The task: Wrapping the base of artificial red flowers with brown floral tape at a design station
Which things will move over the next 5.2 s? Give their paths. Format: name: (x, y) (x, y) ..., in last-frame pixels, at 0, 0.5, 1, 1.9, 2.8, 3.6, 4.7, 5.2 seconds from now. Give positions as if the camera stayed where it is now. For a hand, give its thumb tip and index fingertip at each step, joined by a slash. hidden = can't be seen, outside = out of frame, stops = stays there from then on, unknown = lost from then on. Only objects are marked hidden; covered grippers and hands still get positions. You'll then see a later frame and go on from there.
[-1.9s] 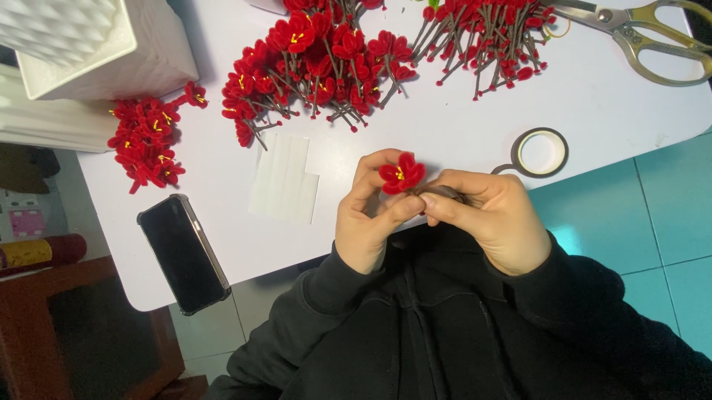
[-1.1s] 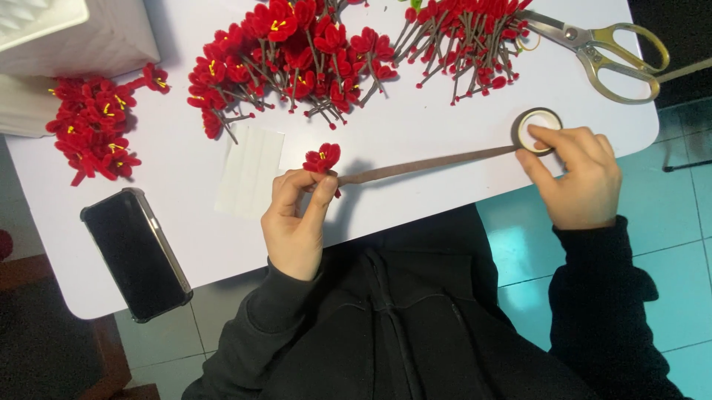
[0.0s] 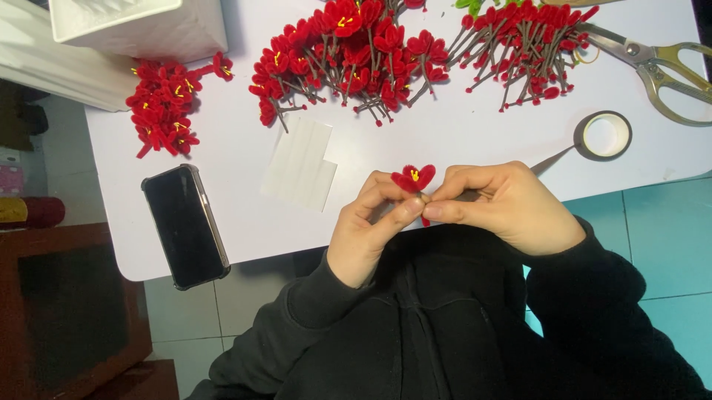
red artificial flower with yellow stamens: (414, 179) (426, 182) (434, 170) (434, 175) (432, 170) (437, 175) (408, 115) (480, 167)
left hand: (418, 204)/(423, 200) (442, 202)/(430, 194) (440, 189)/(461, 174) (452, 203)/(449, 187) (446, 198)/(467, 206) (451, 204)/(455, 178) (411, 158)/(381, 105) (457, 204)/(421, 118)
right hand: (428, 212)/(426, 212) (439, 207)/(438, 203) (451, 203)/(439, 193) (457, 205)/(451, 194) (457, 217)/(434, 216) (453, 207)/(457, 206) (482, 167)/(485, 173) (458, 196)/(444, 186)

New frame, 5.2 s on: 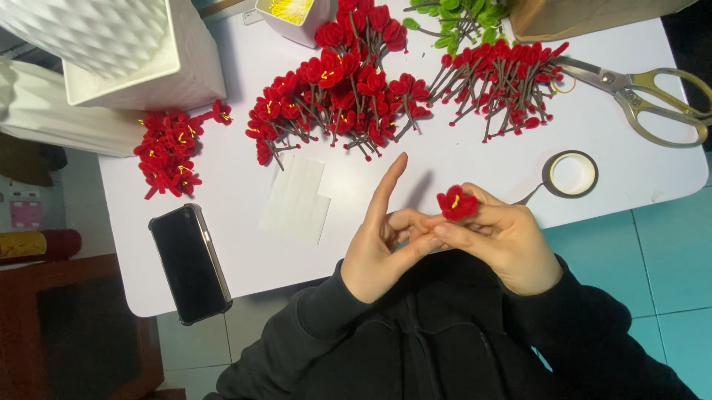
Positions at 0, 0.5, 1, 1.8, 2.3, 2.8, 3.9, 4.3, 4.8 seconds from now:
red artificial flower with yellow stamens: (457, 203) (458, 211) (441, 213) (407, 90) (399, 85) stops
red artificial flower with yellow stamens: hidden hidden hidden hidden hidden hidden (154, 184) (363, 207) (397, 216)
left hand: (438, 240)/(402, 158) (443, 254)/(429, 178) (429, 244)/(411, 164) (330, 232)/(314, 197) (271, 234)/(273, 267) (226, 209)/(147, 170) (152, 197)/(148, 195) (367, 225)/(374, 217) (403, 253)/(400, 233)
right hand: (441, 229)/(429, 219) (418, 241)/(433, 228) (407, 233)/(430, 234) (385, 122)/(422, 94) (396, 84)/(416, 43) (443, 128)/(426, 107) (404, 209)/(408, 206) (376, 236)/(384, 231) (406, 225)/(416, 227)

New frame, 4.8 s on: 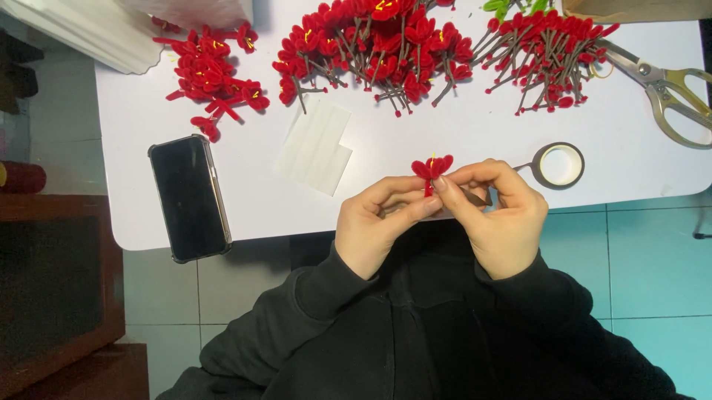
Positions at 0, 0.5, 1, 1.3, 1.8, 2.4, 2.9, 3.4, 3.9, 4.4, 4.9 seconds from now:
red artificial flower with yellow stamens: (432, 169) (436, 175) (436, 175) (444, 181) (442, 190) (448, 192) (430, 204) (426, 172) (440, 175) (435, 191) (454, 174)
left hand: (434, 206)/(431, 187) (438, 199)/(437, 186) (441, 208)/(431, 180) (449, 205)/(439, 189) (427, 196)/(435, 201) (441, 200)/(438, 187) (434, 225)/(431, 200) (424, 188)/(433, 187) (435, 182)/(441, 182) (431, 198)/(437, 215) (449, 188)/(442, 176)
right hand: (439, 180)/(449, 182) (433, 190)/(449, 187) (436, 189)/(445, 181) (443, 199)/(454, 188) (440, 201)/(448, 202) (439, 205)/(452, 199) (436, 213)/(446, 207) (445, 185)/(445, 181) (443, 192)/(450, 178) (444, 200)/(441, 192) (454, 184)/(451, 175)

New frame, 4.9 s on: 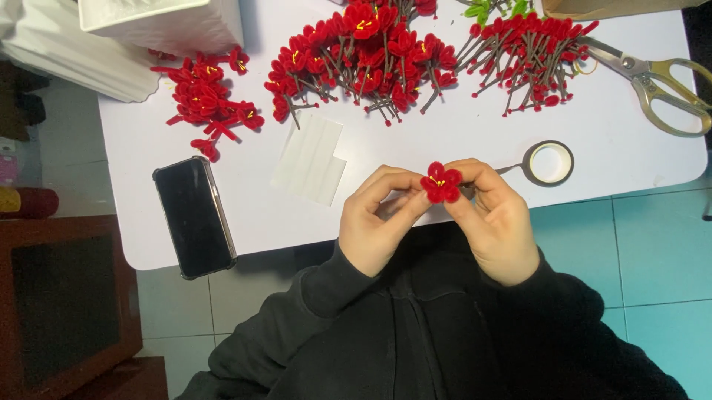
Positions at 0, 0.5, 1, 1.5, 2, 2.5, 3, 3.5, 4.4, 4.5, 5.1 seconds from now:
red artificial flower with yellow stamens: (441, 183) (414, 221) (418, 195) (424, 191) (433, 191) (430, 185) (426, 190) (426, 200) (412, 204) (410, 201) (426, 192)
left hand: (437, 197)/(430, 185) (431, 240)/(421, 218) (425, 206)/(425, 198) (422, 200)/(424, 193) (429, 205)/(429, 179) (440, 210)/(435, 188) (433, 205)/(432, 191) (434, 211)/(438, 204) (429, 216)/(436, 193) (426, 211)/(433, 185) (448, 222)/(446, 180)
right hand: (442, 192)/(438, 184) (425, 231)/(434, 221) (433, 209)/(433, 203) (431, 209)/(433, 200) (437, 200)/(437, 197) (439, 194)/(453, 200) (437, 203)/(445, 204) (441, 215)/(445, 232) (438, 226)/(429, 221) (437, 224)/(430, 230) (441, 215)/(440, 211)

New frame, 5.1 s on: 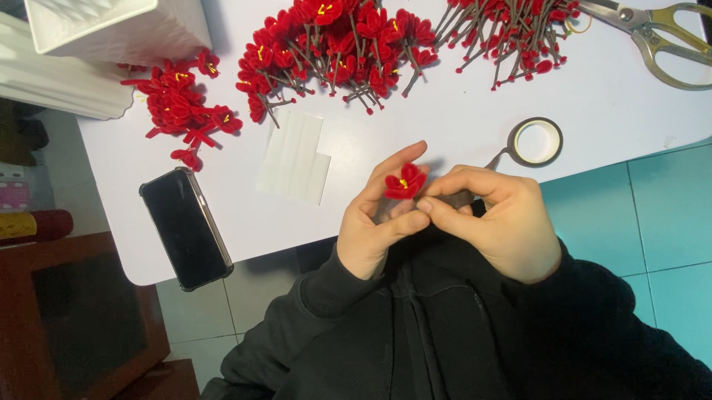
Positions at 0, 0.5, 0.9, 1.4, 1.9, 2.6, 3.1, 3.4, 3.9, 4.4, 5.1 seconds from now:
red artificial flower with yellow stamens: (405, 183) (399, 202) (397, 198) (414, 181) (404, 182) (410, 173) (405, 179) (414, 177) (391, 177) (405, 175) (363, 151)
roll of brown floral tape: (535, 142) (535, 142) (535, 142) (535, 142) (535, 142) (535, 142) (535, 142) (535, 142) (535, 142) (501, 157) (541, 138)
left hand: (428, 214)/(424, 168) (405, 213)/(426, 212) (422, 207)/(413, 188) (416, 202)/(438, 165) (420, 196)/(433, 169) (416, 192)/(433, 191) (416, 199)/(419, 175) (415, 201)/(437, 200) (409, 195)/(411, 180) (407, 193)/(405, 160) (379, 178)/(348, 133)
right hand: (424, 205)/(423, 201) (420, 231)/(416, 226) (415, 208)/(419, 201) (425, 209)/(422, 215) (428, 206)/(426, 201) (427, 204)/(423, 215) (427, 208)/(423, 210) (430, 210)/(424, 226) (420, 198)/(427, 195) (416, 191)/(427, 192) (466, 144)/(474, 122)

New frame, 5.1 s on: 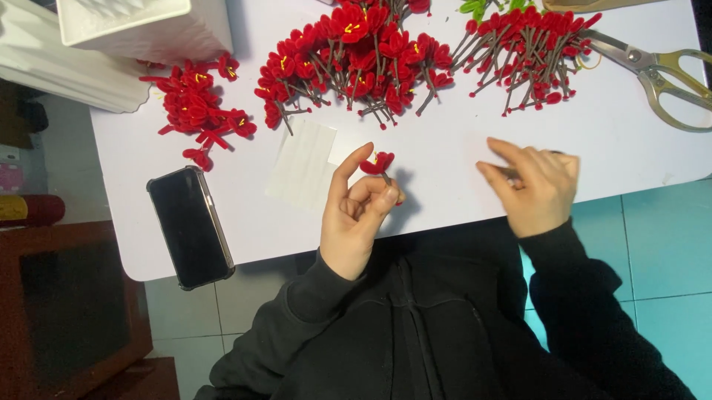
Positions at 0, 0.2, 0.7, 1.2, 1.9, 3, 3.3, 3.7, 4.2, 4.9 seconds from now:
red artificial flower with yellow stamens: (377, 164) (380, 167) (412, 198) (403, 196) (410, 184) (288, 47) stops
red artificial flower with yellow stamens: hidden hidden hidden hidden hidden hidden hidden hidden (201, 123) (402, 165)
roll of brown floral tape: (551, 167) (555, 162) (565, 152) stops
left hand: (393, 193)/(365, 146) (394, 197)/(371, 146) (414, 224)/(378, 151) (413, 224)/(370, 158) (405, 205)/(368, 144) (289, 73)/(226, 23) (158, 108)/(185, 98) (215, 111)/(212, 104) (215, 148)/(197, 151) (405, 185)/(401, 176)
right hand: (477, 165)/(487, 146) (479, 167)/(500, 137) (410, 216)/(423, 222) (398, 218)/(408, 217) (390, 201)/(412, 200) (360, 152)/(358, 133) (376, 150)/(370, 132) (433, 155)/(426, 141) (553, 139)/(558, 124) (448, 188)/(449, 178)

